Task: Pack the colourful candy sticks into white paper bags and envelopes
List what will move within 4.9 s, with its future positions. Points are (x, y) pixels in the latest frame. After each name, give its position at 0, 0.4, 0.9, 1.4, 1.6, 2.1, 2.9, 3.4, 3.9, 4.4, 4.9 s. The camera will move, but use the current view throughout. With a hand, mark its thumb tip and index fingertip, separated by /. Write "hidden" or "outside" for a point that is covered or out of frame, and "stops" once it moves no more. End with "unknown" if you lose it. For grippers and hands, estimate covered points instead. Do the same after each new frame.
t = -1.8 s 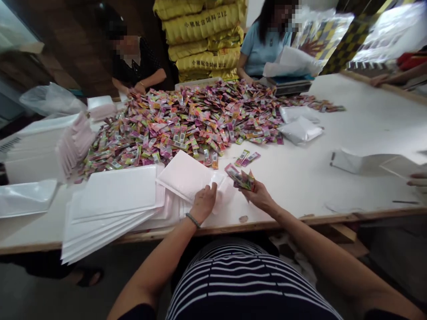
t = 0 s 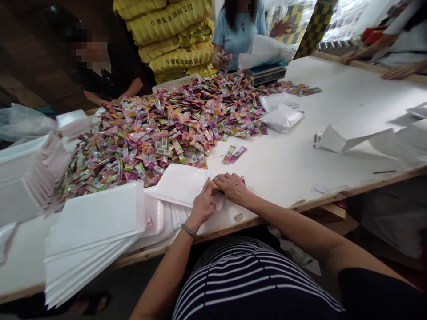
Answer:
white padded envelope: (183, 186) (179, 187) (179, 188) (183, 183) (193, 171) (181, 183) (165, 201) (193, 174) (187, 182) (189, 190) (171, 186)
bunch of colourful candy sticks: (218, 185) (224, 186) (220, 194) (214, 176) (198, 158) (182, 172) (162, 190) (170, 186) (178, 182) (180, 184) (172, 178)
bunch of colourful candy sticks: hidden hidden hidden hidden hidden hidden hidden (225, 184) (224, 196) stops
green candy stick: (229, 154) (229, 154) (229, 154) (229, 154) (229, 154) (229, 154) (229, 154) (229, 154) (229, 154) (221, 153) (225, 179)
purple candy stick: (238, 154) (238, 154) (238, 154) (238, 154) (238, 154) (238, 154) (238, 154) (238, 154) (238, 154) (223, 159) (230, 184)
left hand: (210, 203)/(211, 180) (208, 204)/(209, 180) (207, 205)/(209, 180) (211, 193)/(208, 163) (202, 173)/(194, 143) (173, 178)/(174, 150) (162, 202)/(141, 180) (187, 190)/(174, 166) (181, 194)/(166, 171) (182, 195)/(167, 178) (167, 187)/(155, 169)
right hand: (220, 189)/(213, 186) (216, 195)/(207, 187) (225, 204)/(219, 181) (221, 176)/(206, 168) (201, 157)/(184, 145) (189, 156)/(189, 170) (186, 167)/(187, 161) (235, 181)/(234, 181) (227, 176)/(220, 172) (221, 158)/(222, 160) (220, 173)/(220, 172)

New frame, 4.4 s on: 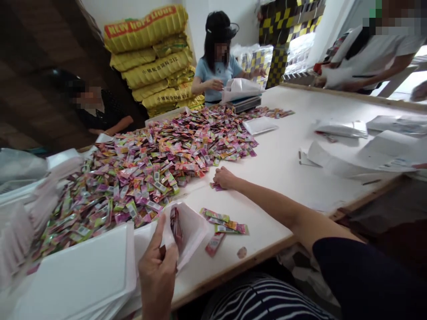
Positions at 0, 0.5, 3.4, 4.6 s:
white padded envelope: (185, 231) (165, 230) (200, 211) (193, 228)
bunch of colourful candy sticks: (176, 225) (166, 221) hidden hidden
bunch of colourful candy sticks: (222, 228) (222, 228) (222, 228) (236, 212)
green candy stick: (217, 180) (224, 207) hidden hidden
purple candy stick: (219, 186) (230, 213) hidden hidden
left hand: (178, 240)/(161, 220) (161, 233)/(149, 212) (186, 228)/(195, 209) (225, 222)/(222, 199)
right hand: (217, 184)/(218, 186) (218, 201)/(218, 199) (223, 218)/(218, 201) (243, 217)/(231, 214)

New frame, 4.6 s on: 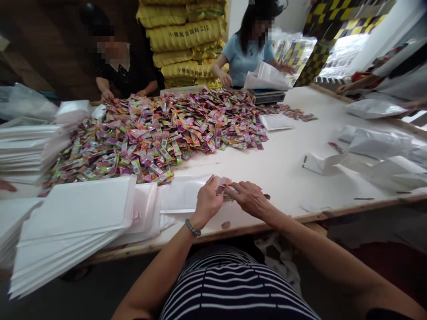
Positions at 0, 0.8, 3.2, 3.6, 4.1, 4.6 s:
white padded envelope: (187, 195) (208, 173) (215, 225) (211, 234) (211, 232) (211, 225)
bunch of colourful candy sticks: (228, 190) (195, 157) hidden hidden hidden hidden
left hand: (216, 196)/(218, 177) (203, 176)/(207, 157) (207, 212)/(207, 216) (192, 194)/(200, 201) (191, 194)/(197, 189) (201, 206)/(198, 193)
right hand: (234, 197)/(223, 192) (204, 172)/(206, 165) (213, 206)/(211, 206) (214, 215)/(220, 208) (216, 159)/(215, 164) (260, 229)/(261, 231)

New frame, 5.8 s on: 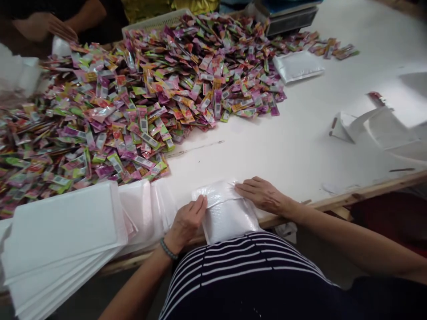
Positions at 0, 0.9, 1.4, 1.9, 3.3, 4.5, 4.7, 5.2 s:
white padded envelope: (227, 213) (238, 216) hidden hidden (388, 82) stops
bunch of colourful candy sticks: hidden hidden hidden hidden (219, 179) (226, 210) (220, 208) (220, 208)
left hand: (198, 211)/(208, 199) (212, 194)/(203, 194) (213, 205)/(213, 202) (171, 220)/(170, 209) (210, 183)/(210, 182) (212, 215)/(222, 199) (174, 183)/(182, 173) (192, 173)/(198, 172)
right hand: (248, 194)/(236, 192) (227, 182)/(222, 171) unknown

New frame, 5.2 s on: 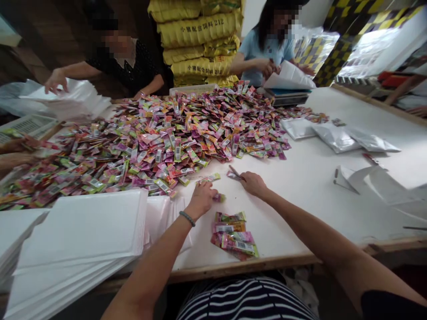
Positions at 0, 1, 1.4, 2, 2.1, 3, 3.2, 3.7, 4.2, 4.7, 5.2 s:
white padded envelope: (87, 227) (87, 227) (87, 227) (94, 237) (130, 218) (190, 198) (187, 203) (182, 209) (232, 205) (213, 190) (199, 190)
bunch of colourful candy sticks: (234, 236) (234, 229) (232, 231) (220, 236) (225, 222) (230, 210) (230, 210) (234, 214) (237, 190) (212, 176) (202, 189)
left hand: (210, 195)/(214, 195) (234, 248)/(230, 211) (234, 249)/(228, 212) (128, 230)/(128, 211) (154, 223)/(162, 205) (223, 227)/(224, 200) (222, 228)/(223, 201) (224, 226)/(222, 195) (239, 208)/(245, 178) (207, 199)/(219, 161) (202, 197)/(206, 161)
right hand: (242, 180)/(241, 180) (234, 249)/(226, 210) (232, 252)/(221, 218) (229, 239)/(215, 227) (231, 230)/(223, 216) (234, 213)/(225, 203) (230, 213)/(223, 205) (236, 237)/(228, 206) (236, 191)/(233, 195) (218, 193)/(203, 185) (217, 200)/(212, 197)

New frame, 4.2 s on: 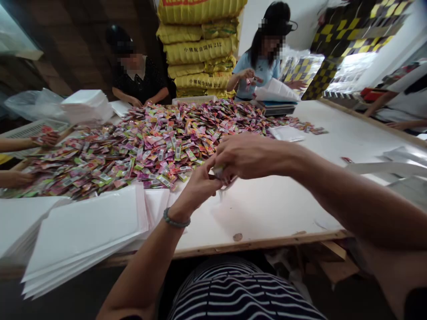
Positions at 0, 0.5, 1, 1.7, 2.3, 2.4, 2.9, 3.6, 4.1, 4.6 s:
white padded envelope: (217, 182) (203, 173) (193, 176) (161, 184) (184, 205) stops
bunch of colourful candy sticks: (222, 173) (203, 164) (196, 175) (170, 166) hidden hidden hidden hidden hidden hidden
bunch of colourful candy sticks: hidden hidden hidden hidden (232, 189) (235, 190) (235, 195) (246, 210) (246, 219) (247, 219)
left hand: (223, 186)/(229, 166) (199, 177)/(209, 153) (195, 177)/(200, 155) (161, 179)/(153, 151) (220, 221)/(224, 205) (230, 210)/(227, 190) (229, 201)/(229, 193) (237, 203)/(239, 203) (235, 216)/(241, 216) (245, 220)/(244, 210)
right hand: (220, 173)/(218, 176) (207, 175)/(197, 170) (207, 181)/(203, 180) (203, 155)/(205, 151) (246, 197)/(240, 195) (251, 188)/(243, 185) (247, 176)/(244, 176) (247, 188)/(243, 190) (240, 166)/(237, 165) (249, 166)/(244, 164)

